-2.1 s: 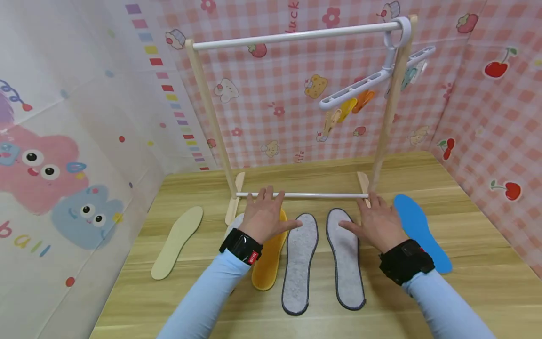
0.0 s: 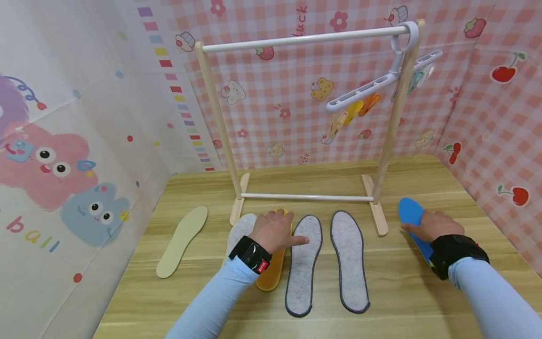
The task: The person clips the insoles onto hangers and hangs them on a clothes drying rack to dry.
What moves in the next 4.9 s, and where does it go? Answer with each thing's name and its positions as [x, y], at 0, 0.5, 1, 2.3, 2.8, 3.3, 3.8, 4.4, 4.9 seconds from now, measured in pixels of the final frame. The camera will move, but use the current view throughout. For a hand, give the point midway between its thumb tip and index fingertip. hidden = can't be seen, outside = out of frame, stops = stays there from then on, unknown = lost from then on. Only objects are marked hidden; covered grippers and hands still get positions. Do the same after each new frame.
blue insole with cream back: [419, 235] [419, 234] [418, 233] [417, 222] [395, 211] [377, 212] [367, 210] [361, 210] [357, 210]
left hand: [297, 226] [295, 228] [294, 231] [294, 230] [292, 228] [295, 213] [296, 194] [309, 168] [313, 146]
right hand: [408, 220] [409, 229] [412, 227] [411, 206] [390, 202] [376, 202] [366, 200] [362, 200] [357, 200]

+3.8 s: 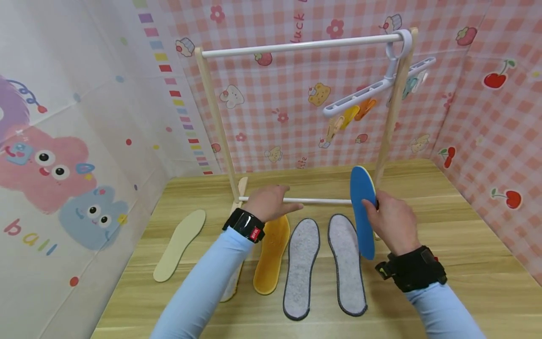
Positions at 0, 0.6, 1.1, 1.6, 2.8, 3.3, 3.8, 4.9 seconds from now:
blue insole with cream back: [363, 213] [358, 213] [354, 213] [353, 212] [354, 215] [353, 215] stops
left hand: [294, 197] [307, 171] [311, 150] [320, 134] [336, 124] [340, 124] stops
right hand: [363, 203] [358, 203] [354, 203] [354, 204] [355, 205] [353, 204] stops

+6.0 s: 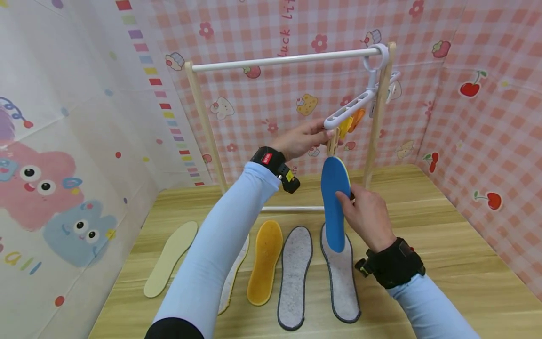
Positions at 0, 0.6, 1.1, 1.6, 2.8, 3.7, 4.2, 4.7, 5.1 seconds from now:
blue insole with cream back: [335, 203] [332, 195] [323, 189] [304, 188] [269, 171] stops
white hanger with colorful clips: [369, 94] [369, 96] [367, 95] [351, 97] [331, 94] stops
left hand: [332, 131] [336, 132] [326, 130] [307, 129] [259, 153] [240, 217] [211, 229] [180, 236] [177, 249]
right hand: [336, 195] [333, 186] [330, 189] [331, 194] [333, 201] [337, 224] [335, 237] stops

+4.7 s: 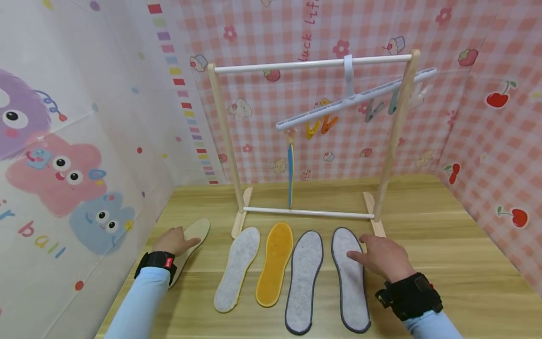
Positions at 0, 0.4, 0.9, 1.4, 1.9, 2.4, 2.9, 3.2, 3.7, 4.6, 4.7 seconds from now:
cream insole with blue back: [188, 247] [187, 248] [189, 246] [191, 242] [192, 240] [193, 239] [196, 236] [201, 227] [211, 218] [226, 211] [228, 213]
left hand: [193, 233] [189, 245] [188, 243] [191, 240] [190, 238] [191, 237] [193, 231] [197, 225] [204, 218] [220, 213] [223, 213]

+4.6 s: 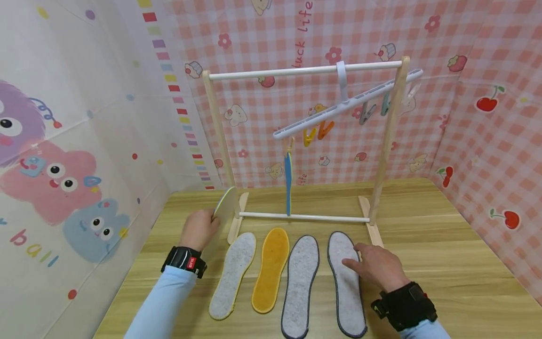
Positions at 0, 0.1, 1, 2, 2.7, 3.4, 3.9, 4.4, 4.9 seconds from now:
cream insole with blue back: [221, 217] [223, 218] [248, 214] [274, 203] [286, 197] [296, 191] [298, 185] [295, 182] [297, 180]
left hand: [215, 219] [219, 219] [245, 216] [269, 209] [281, 206] [290, 201] [292, 194] [290, 191] [290, 188]
right hand: [345, 252] [344, 252] [342, 247] [337, 227] [333, 199] [318, 157] [310, 150] [304, 148] [301, 130]

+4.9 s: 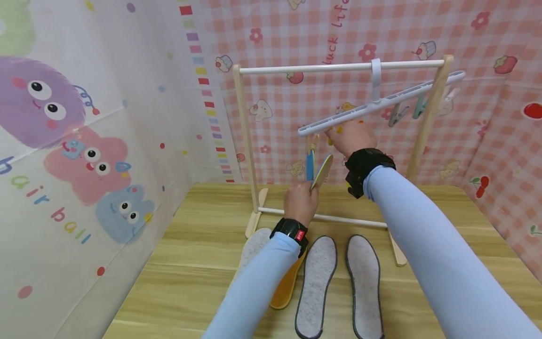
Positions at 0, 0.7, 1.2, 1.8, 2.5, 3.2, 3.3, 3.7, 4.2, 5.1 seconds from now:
cream insole with blue back: [319, 179] [315, 175] [313, 173] [312, 173] [314, 169] [312, 169] [312, 169] [313, 171] [322, 179] [322, 179]
white hanger with colorful clips: [377, 104] [372, 108] [372, 108] [371, 107] [367, 106] [363, 107] [362, 106] [363, 105] [371, 104] [371, 104]
left hand: [312, 187] [307, 185] [306, 182] [306, 182] [309, 177] [310, 175] [310, 175] [310, 175] [302, 182] [289, 188]
right hand: [327, 129] [322, 136] [322, 137] [322, 138] [316, 139] [315, 140] [315, 140] [317, 144] [327, 153] [344, 168]

